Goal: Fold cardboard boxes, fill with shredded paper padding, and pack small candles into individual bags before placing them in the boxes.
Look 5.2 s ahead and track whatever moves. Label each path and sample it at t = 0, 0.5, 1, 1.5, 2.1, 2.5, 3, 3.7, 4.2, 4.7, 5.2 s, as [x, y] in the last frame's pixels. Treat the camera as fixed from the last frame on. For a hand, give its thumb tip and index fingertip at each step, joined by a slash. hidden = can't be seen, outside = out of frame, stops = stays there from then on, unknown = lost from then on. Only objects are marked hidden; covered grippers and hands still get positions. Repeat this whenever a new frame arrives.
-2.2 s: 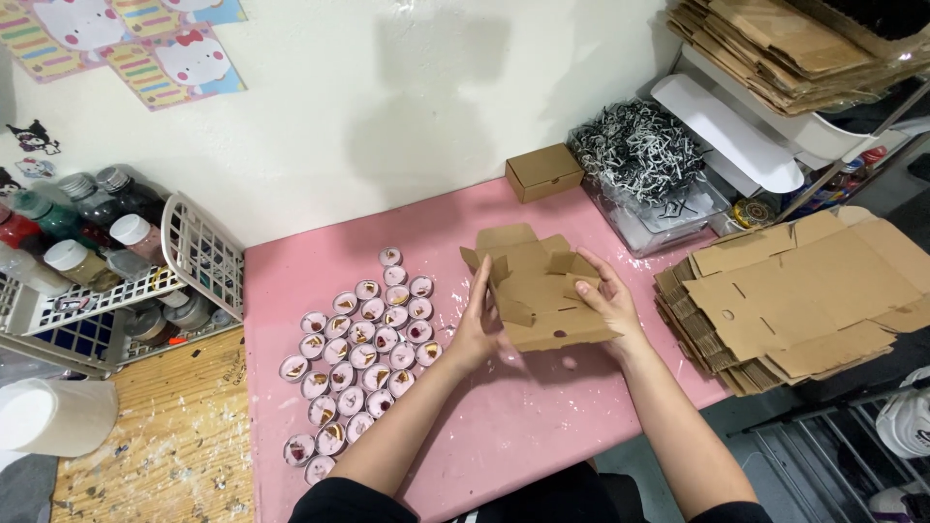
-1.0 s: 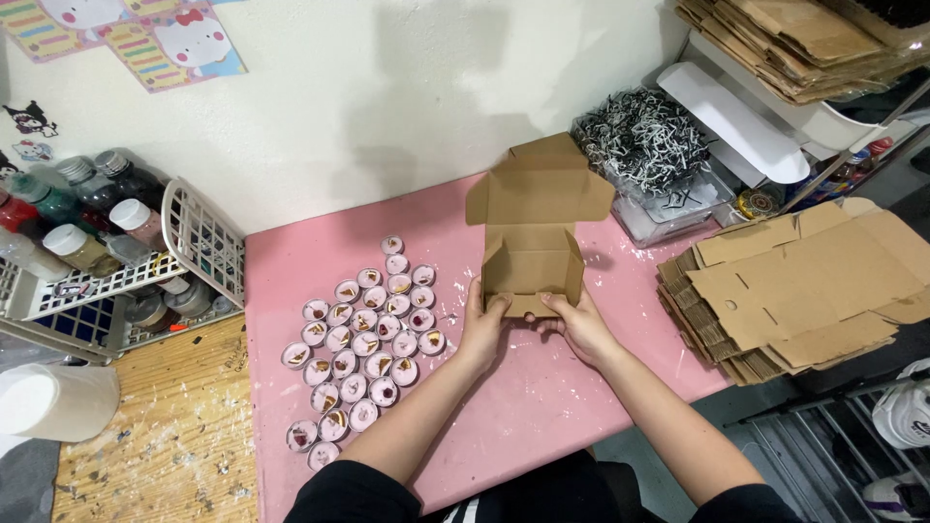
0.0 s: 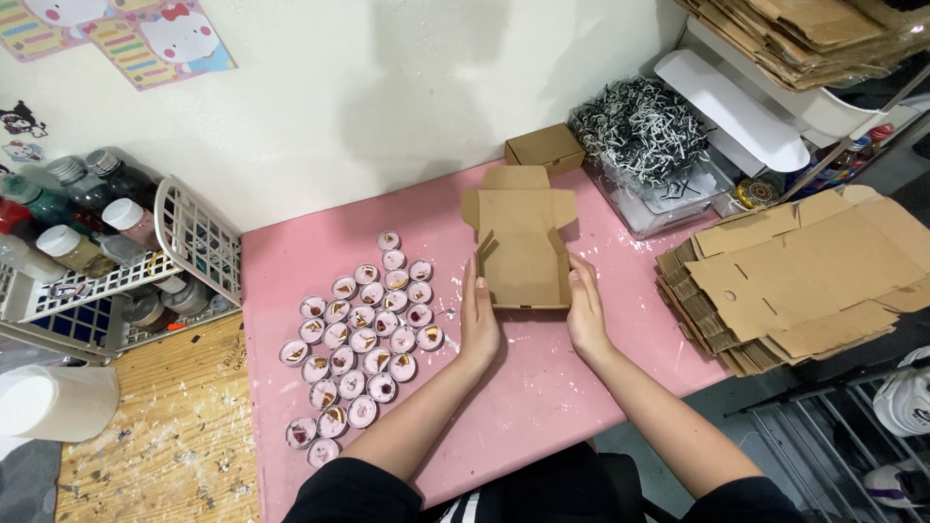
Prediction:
clump of shredded paper: hidden hidden hidden [665, 150] [662, 133] [663, 139] [660, 143] [610, 109] [548, 154] [554, 233] [540, 279]
left hand: [480, 280]/[473, 254] [489, 285]/[482, 256] [574, 220]/[572, 193] [641, 177]/[635, 157] [662, 154]/[664, 113] [650, 130]/[657, 121] [659, 148]/[652, 126] [628, 99]/[628, 103] [558, 155]/[553, 166] [556, 232]/[554, 217] [523, 287]/[525, 244]
right hand: [576, 273]/[564, 254] [574, 282]/[569, 255] [664, 179]/[699, 139] [655, 164]/[697, 126] [668, 136]/[675, 120] [690, 154]/[693, 131] [672, 148]/[672, 125] [662, 161]/[657, 142] [688, 184]/[705, 133] [570, 258]/[564, 231] [555, 256]/[555, 232]

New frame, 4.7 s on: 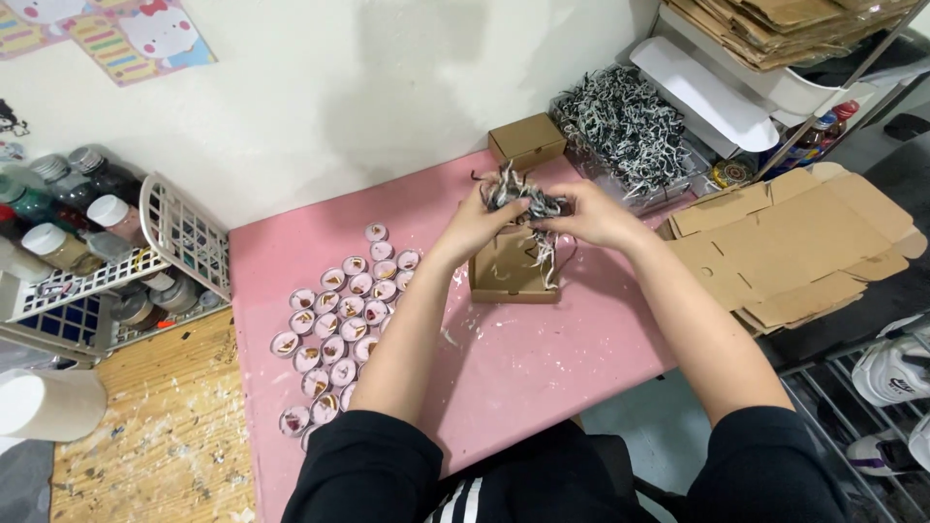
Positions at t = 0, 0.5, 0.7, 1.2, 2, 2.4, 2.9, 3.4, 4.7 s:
clump of shredded paper: [523, 206] [512, 254] [509, 251] [512, 255] [505, 248] [511, 254] [507, 252] [507, 256] [488, 266]
small clear plastic bag: hidden hidden hidden hidden hidden hidden [619, 164] [635, 152] [495, 228]
left hand: [523, 203]/[522, 189] [495, 260]/[497, 219] [488, 263]/[487, 231] [486, 260]/[486, 242] [523, 267]/[508, 260] [507, 272]/[512, 249] [517, 265]/[508, 261] [506, 258]/[499, 239] [460, 216]/[456, 211]
right hand: [538, 229]/[532, 204] [526, 230]/[525, 207] [537, 267]/[531, 243] [545, 239]/[522, 248] [621, 163]/[612, 151] [601, 182]/[616, 167] [624, 179]/[628, 163] [629, 163]/[632, 152] [505, 253]/[498, 247]

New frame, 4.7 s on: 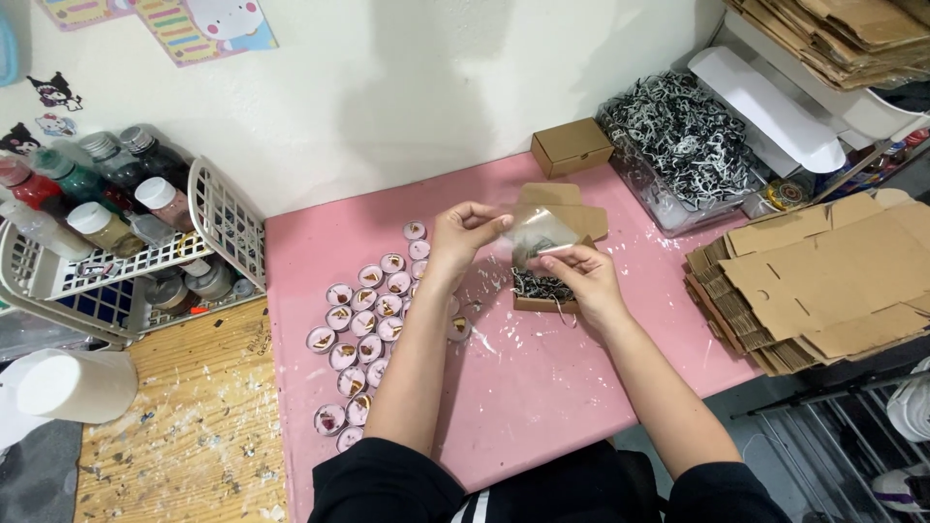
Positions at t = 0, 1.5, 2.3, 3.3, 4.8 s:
small clear plastic bag: [539, 235] [549, 285] [488, 224] [475, 227] [541, 318]
pink tealight candle: [458, 328] [458, 328] [458, 328] [458, 328] [539, 287]
left hand: [505, 220]/[500, 214] [528, 270]/[530, 271] [458, 215]/[452, 210] [460, 221]/[454, 212] [520, 287]/[524, 282]
right hand: [547, 261]/[540, 254] [551, 277]/[543, 255] [556, 313]/[564, 301] [471, 354]/[480, 315] [561, 275]/[527, 254]

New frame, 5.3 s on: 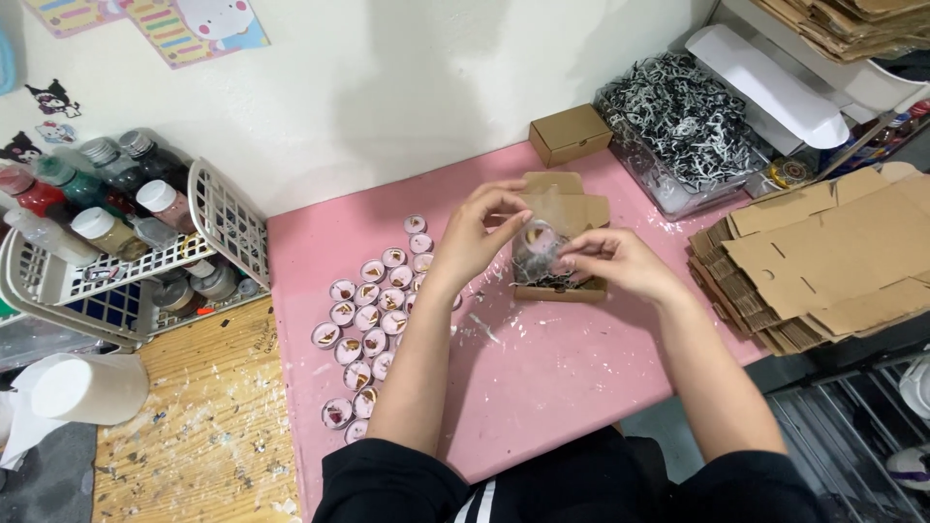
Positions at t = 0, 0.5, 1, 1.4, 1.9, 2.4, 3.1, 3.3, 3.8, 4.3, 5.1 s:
brown cardboard box: [559, 250] [559, 250] [559, 250] [556, 252] [559, 254] [564, 256] [585, 256] [572, 249] [561, 248] [559, 248] [554, 247]
small clear plastic bag: [541, 241] [570, 233] [556, 258] [559, 267] [576, 262] [576, 262] [576, 262] [576, 262] [576, 262] hidden hidden
pink tealight candle: [541, 240] [574, 237] [565, 262] [565, 267] [593, 260] [593, 260] [593, 260] [593, 260] [593, 260] hidden hidden
left hand: [528, 217]/[526, 213] [531, 229]/[524, 211] [522, 262]/[514, 261] [534, 267]/[503, 235] [527, 285]/[505, 282] [545, 314]/[519, 246] [566, 298]/[519, 224] [560, 292]/[515, 220] [545, 276]/[510, 226] [548, 272]/[512, 226] [524, 253]/[519, 237]
right hand: [568, 268]/[556, 257] [603, 223]/[608, 206] [582, 247]/[586, 234] [581, 252]/[598, 228] [597, 250]/[598, 247] [601, 251]/[599, 247] [612, 237]/[629, 216] [599, 245]/[598, 228] [576, 275]/[602, 216] [578, 253]/[591, 222] [576, 258]/[575, 238]

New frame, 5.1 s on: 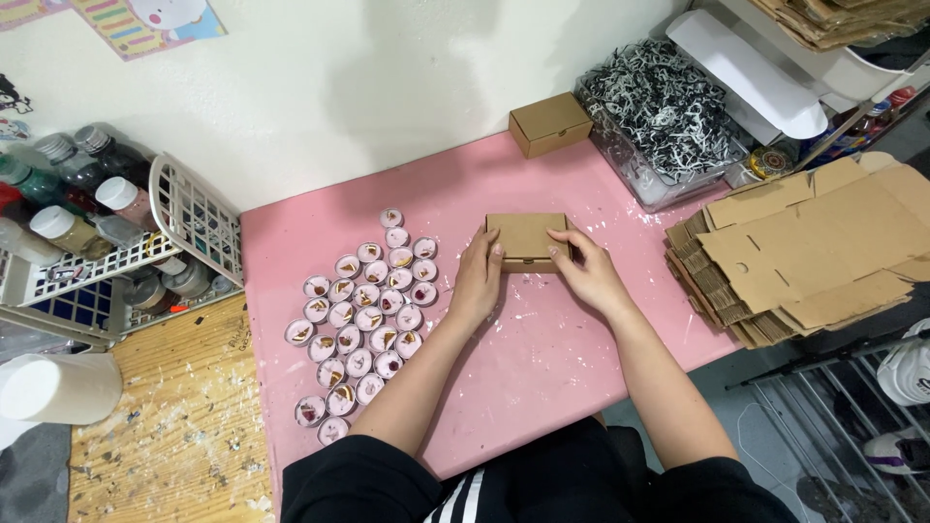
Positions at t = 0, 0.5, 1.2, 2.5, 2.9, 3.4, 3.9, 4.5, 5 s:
brown cardboard box: [526, 241] [525, 243] [484, 158] [490, 148] stops
brown cardboard box: [814, 240] [814, 240] [814, 240] [814, 240] [846, 237] [604, 197] [510, 243] [516, 255] [522, 265]
left hand: [498, 247]/[494, 231] [523, 262]/[511, 240] [487, 186]/[482, 168] [645, 255]/[648, 232] [712, 296]/[717, 256] [562, 222]/[600, 229] [504, 271]/[457, 215] [461, 245]/[451, 239] [494, 265]/[474, 232]
right hand: [551, 251]/[550, 231] [555, 245]/[547, 233] [518, 194]/[504, 168] [659, 231]/[680, 218] [750, 236]/[747, 244] [620, 294]/[630, 270] [541, 311]/[535, 301] [598, 253]/[584, 227] [562, 281]/[563, 220]

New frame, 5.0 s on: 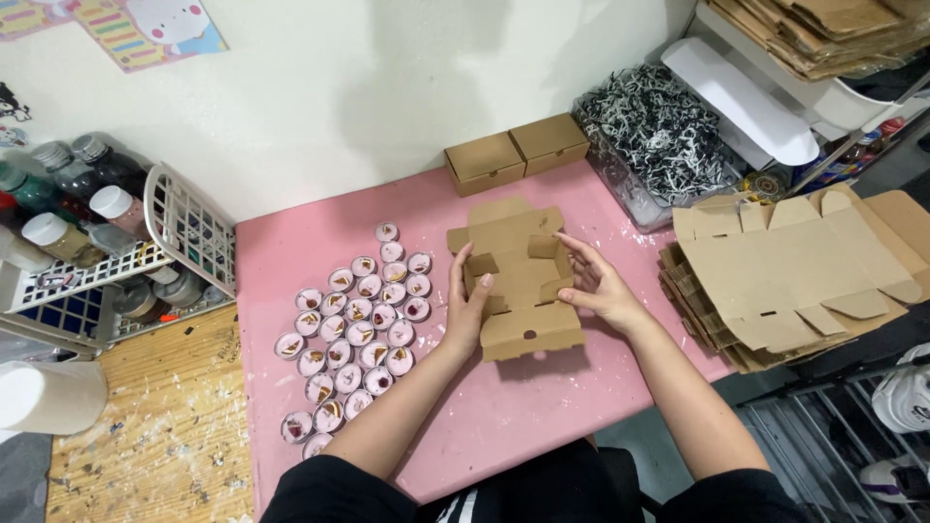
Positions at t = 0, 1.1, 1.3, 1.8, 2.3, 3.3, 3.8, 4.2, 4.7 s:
brown cardboard box: [519, 279] [514, 241] [528, 241] [532, 255] [529, 256] [527, 253] [530, 270] [526, 245] [526, 245]
left hand: [490, 278]/[471, 245] [504, 284]/[470, 251] [502, 279]/[493, 257] [501, 291]/[498, 267] [499, 297]/[490, 266] [489, 275]/[480, 250] [514, 275]/[494, 236] [619, 225]/[614, 213] [649, 164]/[649, 138]
right hand: [558, 296]/[560, 236] [548, 288]/[565, 229] [546, 282]/[547, 260] [545, 280]/[540, 276] [542, 282]/[537, 270] [577, 259]/[571, 237] [626, 254]/[636, 233] [719, 241]/[661, 217] [660, 172]/[690, 145]

